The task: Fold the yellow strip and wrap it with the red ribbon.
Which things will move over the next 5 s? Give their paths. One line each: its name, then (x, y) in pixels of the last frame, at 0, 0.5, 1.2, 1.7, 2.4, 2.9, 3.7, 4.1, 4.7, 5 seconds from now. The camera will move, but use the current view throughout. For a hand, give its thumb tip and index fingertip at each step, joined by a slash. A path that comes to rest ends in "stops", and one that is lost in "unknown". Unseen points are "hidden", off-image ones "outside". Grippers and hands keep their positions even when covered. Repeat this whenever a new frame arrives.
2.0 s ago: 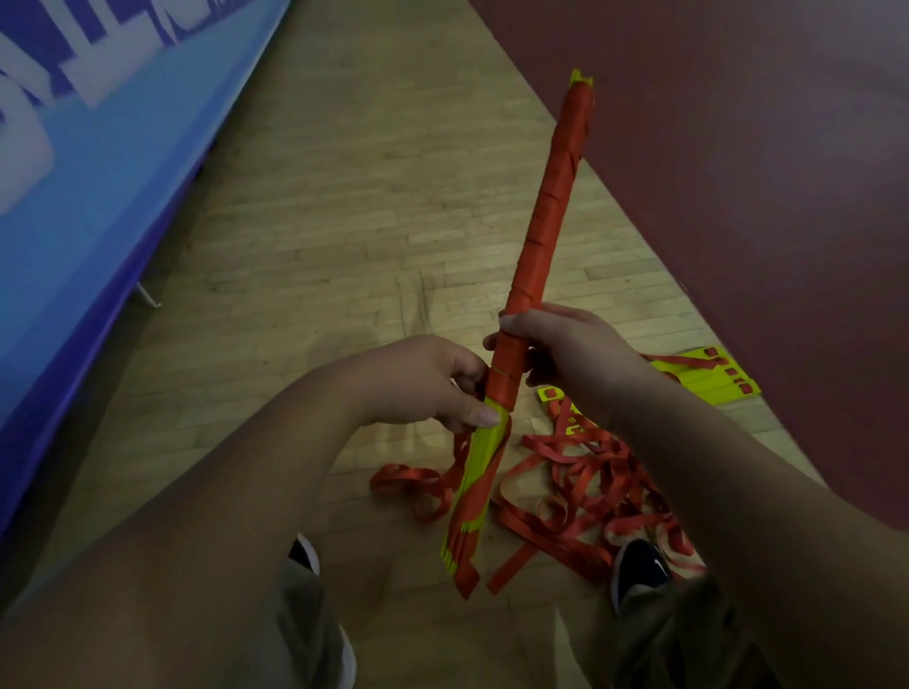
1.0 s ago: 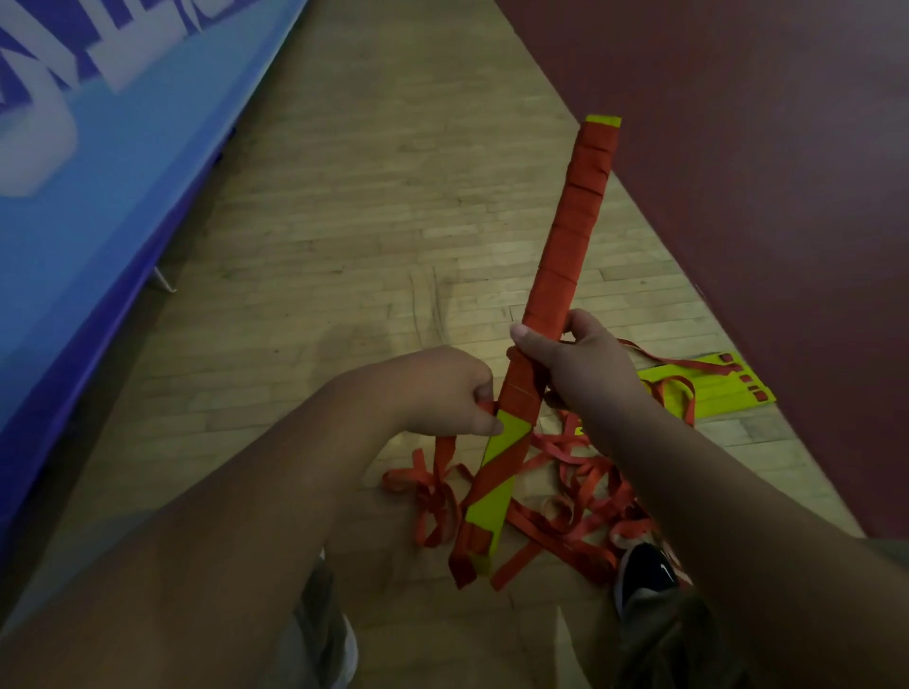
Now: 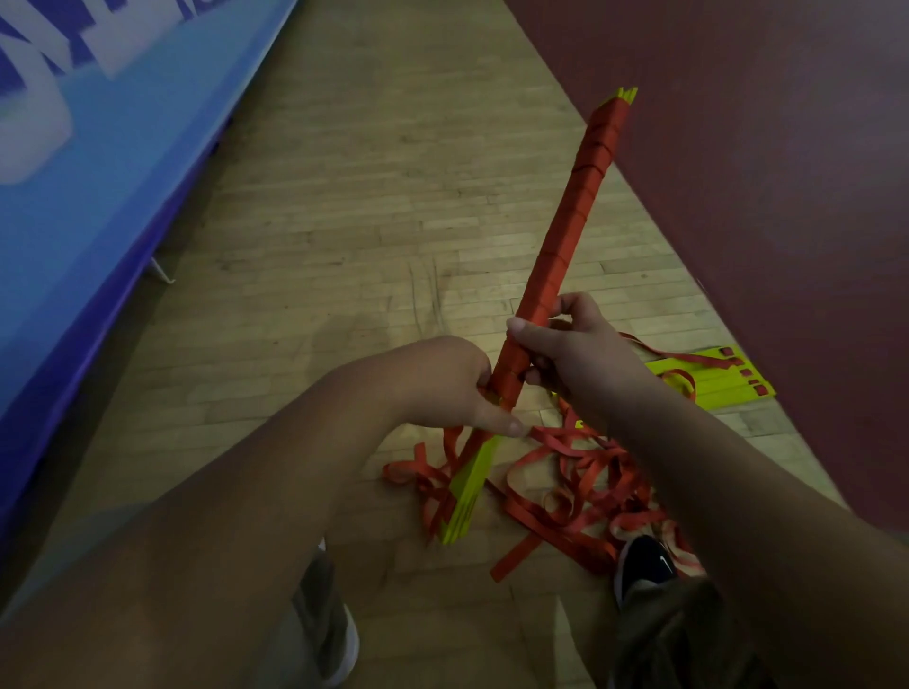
left hand: (524, 427)/(487, 412) (510, 413)/(502, 403) (490, 409)/(480, 400) (489, 418)/(475, 410) (471, 425)/(466, 417) (504, 440)/(477, 409) (500, 438)/(487, 410) (508, 438)/(486, 403) (535, 433)/(497, 414) (516, 429)/(502, 420)
right hand: (510, 323)/(536, 315) (525, 316)/(517, 317) (515, 331)/(526, 307) (505, 338)/(526, 304) (508, 337)/(515, 311) (506, 323)/(551, 289) (518, 315)/(537, 292) (524, 314)/(550, 294) (540, 310)/(566, 292) (549, 306)/(534, 302)

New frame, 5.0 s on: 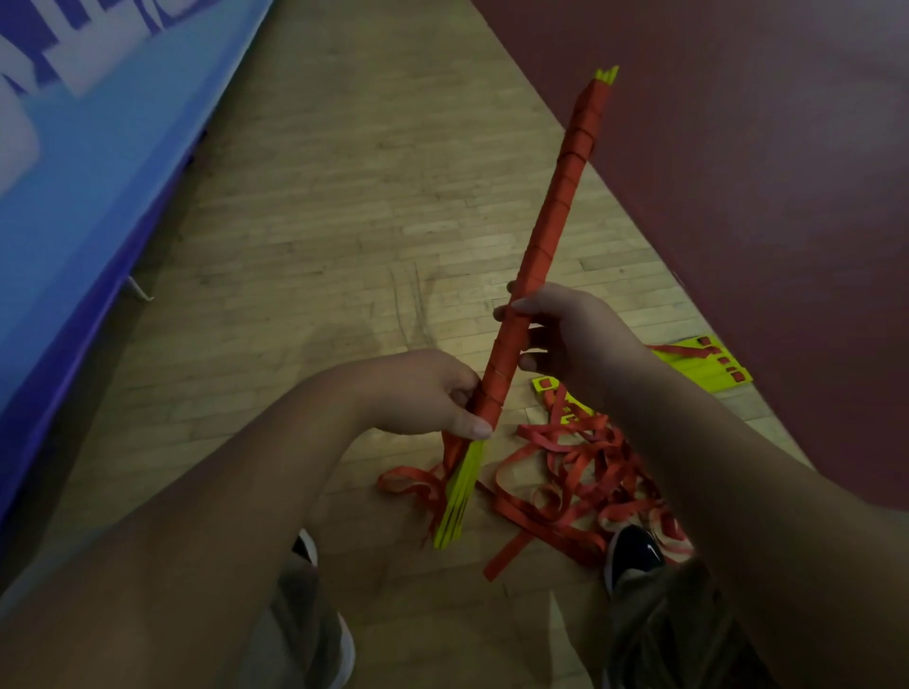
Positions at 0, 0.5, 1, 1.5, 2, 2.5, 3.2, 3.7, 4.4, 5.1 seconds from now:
left hand: (491, 429)/(478, 420) (503, 414)/(484, 420) (478, 427)/(457, 419) (462, 438)/(440, 424) (441, 432)/(439, 422) (476, 426)/(450, 417) (485, 411)/(453, 408) (477, 401)/(465, 401) (500, 434)/(465, 404) (484, 423)/(481, 412)
right hand: (517, 307)/(503, 304) (530, 296)/(511, 282) (499, 312)/(505, 299) (511, 299)/(535, 294) (510, 298)/(539, 296) (506, 304)/(538, 301) (500, 314)/(522, 307) (502, 319)/(518, 291) (501, 307)/(528, 284) (507, 309)/(512, 295)

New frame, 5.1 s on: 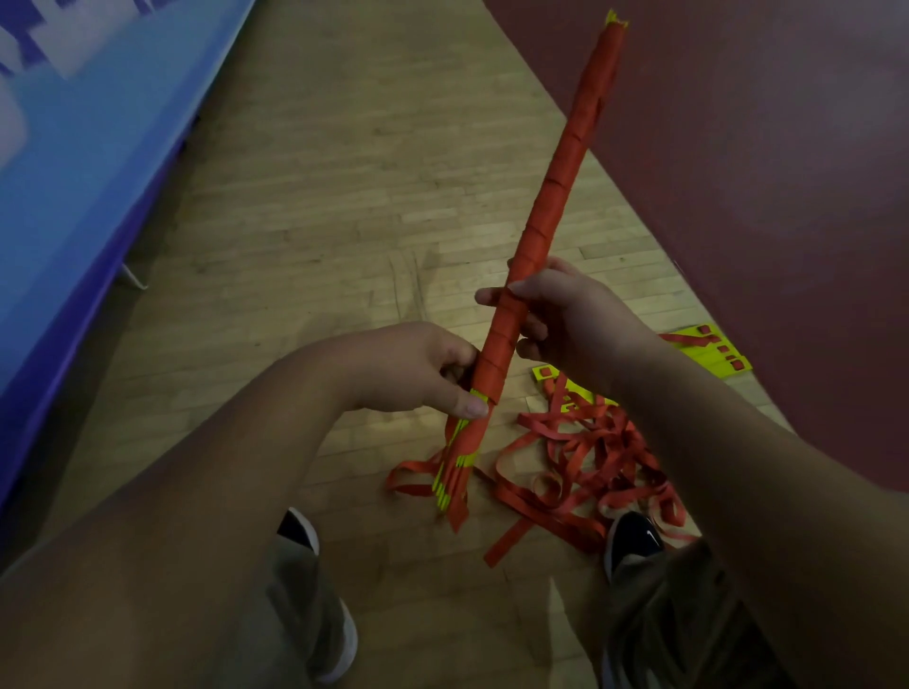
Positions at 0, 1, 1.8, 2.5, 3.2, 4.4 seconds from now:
left hand: (489, 408)/(486, 397) (484, 426)/(472, 409) (452, 429)/(454, 425) (514, 443)/(480, 429) (498, 438)/(487, 430) (528, 439)/(493, 427)
right hand: (512, 293)/(517, 279) (492, 305)/(528, 289) (492, 304)/(525, 293) (502, 300)/(524, 296) (504, 292)/(516, 274) (517, 276)/(558, 275)

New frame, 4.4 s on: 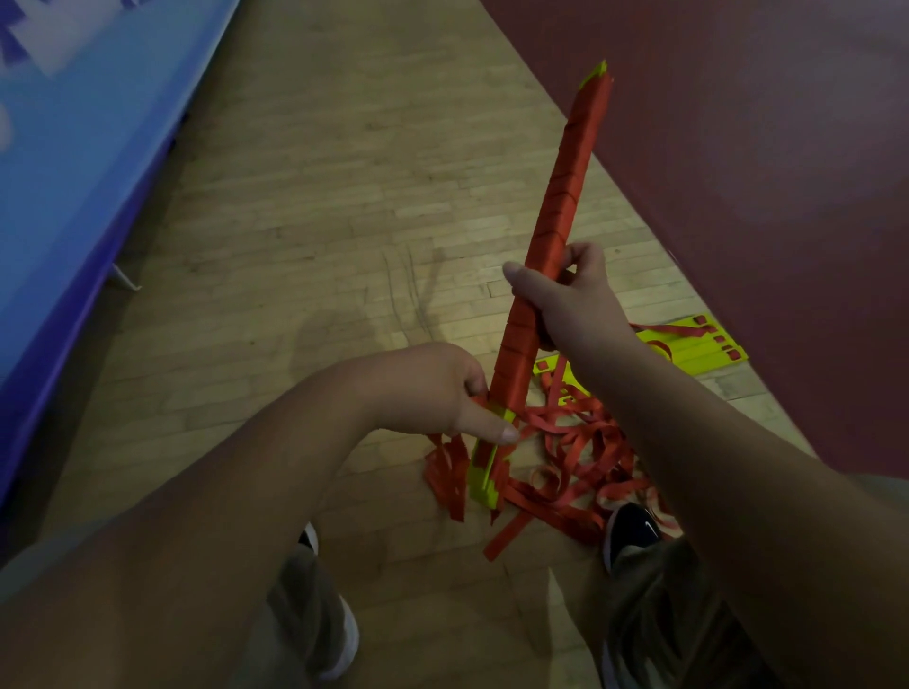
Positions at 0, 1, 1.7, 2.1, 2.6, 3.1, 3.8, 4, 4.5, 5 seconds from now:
left hand: (523, 432)/(488, 422) (452, 431)/(469, 414) (451, 399)/(437, 396) (487, 417)/(444, 382) (491, 406)/(460, 371) (471, 403)/(466, 388) (479, 415)/(465, 415) (480, 415)/(466, 415) (480, 412)/(462, 410) (473, 380)/(454, 398)
right hand: (510, 268)/(551, 266) (494, 281)/(503, 268) (496, 288)/(506, 259) (515, 288)/(527, 265) (527, 281)/(540, 266) (516, 272)/(517, 280) (497, 289)/(513, 278) (496, 288)/(516, 275) (497, 286)/(520, 274) (506, 299)/(521, 262)

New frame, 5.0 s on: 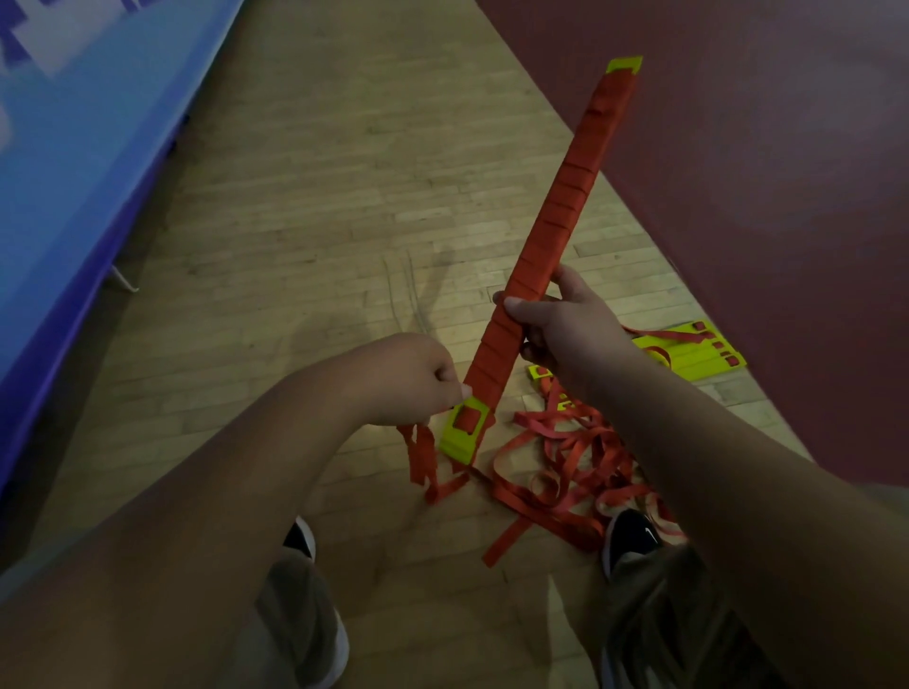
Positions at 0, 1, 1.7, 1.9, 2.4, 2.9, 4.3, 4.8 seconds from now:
left hand: (474, 386)/(455, 403) (493, 427)/(484, 409) (480, 454)/(468, 422) (473, 448)/(455, 425) (476, 431)/(460, 402) (477, 421)/(489, 396) (503, 434)/(477, 423) (488, 433)/(503, 424)
right hand: (508, 305)/(522, 268) (514, 279)/(513, 278) (477, 304)/(503, 288) (477, 305)/(507, 284) (492, 327)/(516, 268) (511, 286)/(522, 264) (504, 286)/(537, 251) (497, 288)/(505, 286)

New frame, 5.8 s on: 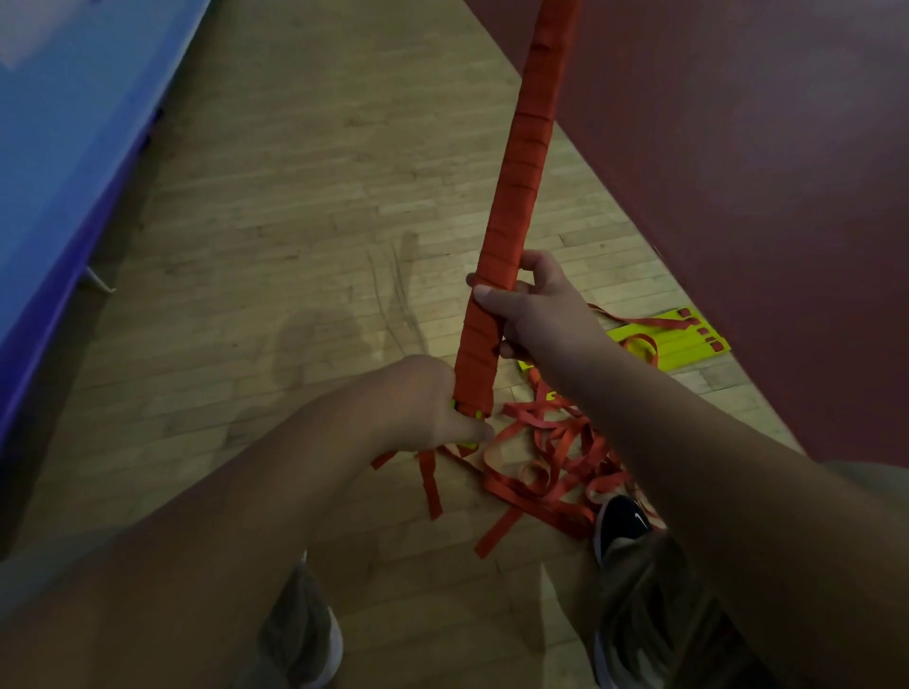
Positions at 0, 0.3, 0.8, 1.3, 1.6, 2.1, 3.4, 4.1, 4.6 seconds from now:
left hand: (499, 434)/(455, 430) (507, 419)/(502, 422) (502, 427)/(500, 429) (493, 443)/(471, 447) (481, 437)/(469, 442) (456, 447)/(451, 452) (486, 446)/(476, 440) (460, 454)/(456, 453) (486, 418)/(458, 430)
right hand: (477, 291)/(497, 266) (497, 258)/(508, 255) (501, 253)/(478, 252) (477, 268)/(471, 273) (480, 268)/(478, 271) (477, 271)/(487, 254) (503, 259)/(506, 265) (481, 266)/(493, 268) (491, 271)/(511, 273)

